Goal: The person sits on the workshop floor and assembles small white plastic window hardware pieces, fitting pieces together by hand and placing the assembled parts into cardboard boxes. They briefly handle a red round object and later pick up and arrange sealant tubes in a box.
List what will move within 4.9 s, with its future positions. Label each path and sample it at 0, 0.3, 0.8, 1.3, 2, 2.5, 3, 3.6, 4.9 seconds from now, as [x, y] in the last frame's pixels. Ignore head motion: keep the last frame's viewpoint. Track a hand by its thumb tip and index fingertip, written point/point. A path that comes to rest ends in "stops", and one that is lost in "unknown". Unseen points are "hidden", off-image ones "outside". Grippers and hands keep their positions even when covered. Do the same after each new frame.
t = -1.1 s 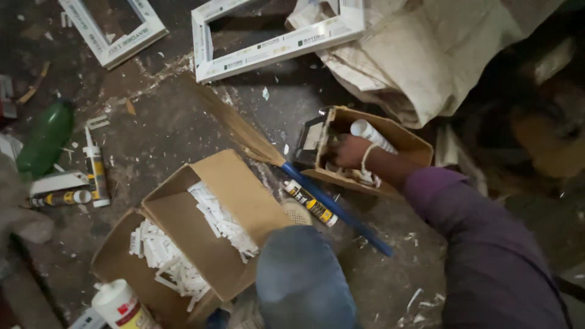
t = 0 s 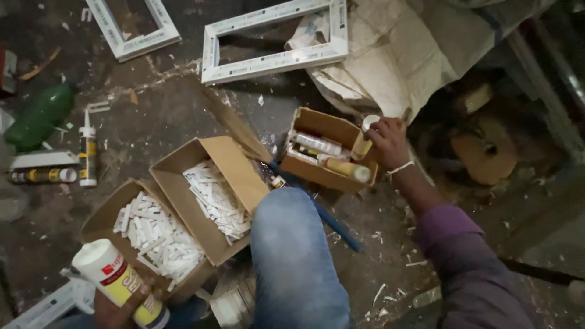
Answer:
yellow and white sealant tube: [120, 283] [112, 290] [108, 287] [162, 273] [178, 245] [132, 267] [152, 265] [152, 265] [129, 267]
yellow and white sealant tube: [364, 139] [356, 150] [350, 154] [357, 137] [202, 218] [159, 240] [180, 240] [178, 241] [164, 238]
yellow and white sealant tube: [345, 167] [345, 167] [345, 167] [345, 167] [323, 162] [316, 161] [311, 171] [359, 176] [203, 175]
small cardboard box of sealant tubes: [330, 151] [330, 151] [330, 151] [330, 151] [330, 151] [330, 151] [325, 169] [329, 163] [329, 163]
left hand: [146, 290]/[133, 269] [139, 295]/[123, 272] [138, 291]/[123, 269] [181, 275]/[177, 251] [180, 255]/[191, 207] [136, 264]/[162, 220] [141, 266]/[175, 226] [139, 266]/[189, 221] [103, 276]/[167, 201]
right hand: [368, 140]/[364, 135] [363, 155]/[357, 143] [353, 173]/[343, 157] [385, 154]/[396, 138] [282, 247]/[276, 236] [317, 171]/[331, 162] [308, 180]/[326, 165] [357, 191]/[371, 169] [245, 143]/[218, 159]

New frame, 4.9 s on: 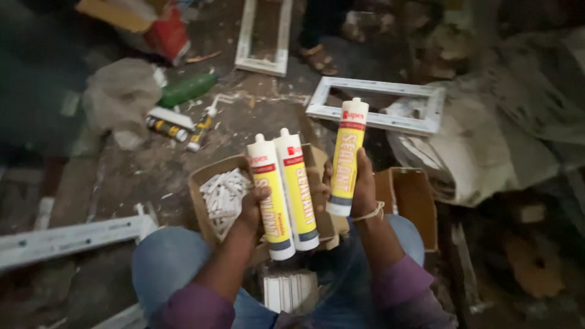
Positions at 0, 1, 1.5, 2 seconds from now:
yellow and white sealant tube: [271, 197] [271, 195] [286, 197] [266, 205]
yellow and white sealant tube: [297, 190] [294, 189] [283, 162] [263, 183]
yellow and white sealant tube: [347, 157] [340, 174] [309, 187] [277, 218]
left hand: [265, 191]/[307, 167] [266, 182]/[295, 167] [306, 204]/[280, 163] [278, 214]/[254, 177]
right hand: [366, 154]/[335, 159] [344, 149]/[327, 158] [314, 184]/[314, 164] [274, 208]/[267, 200]

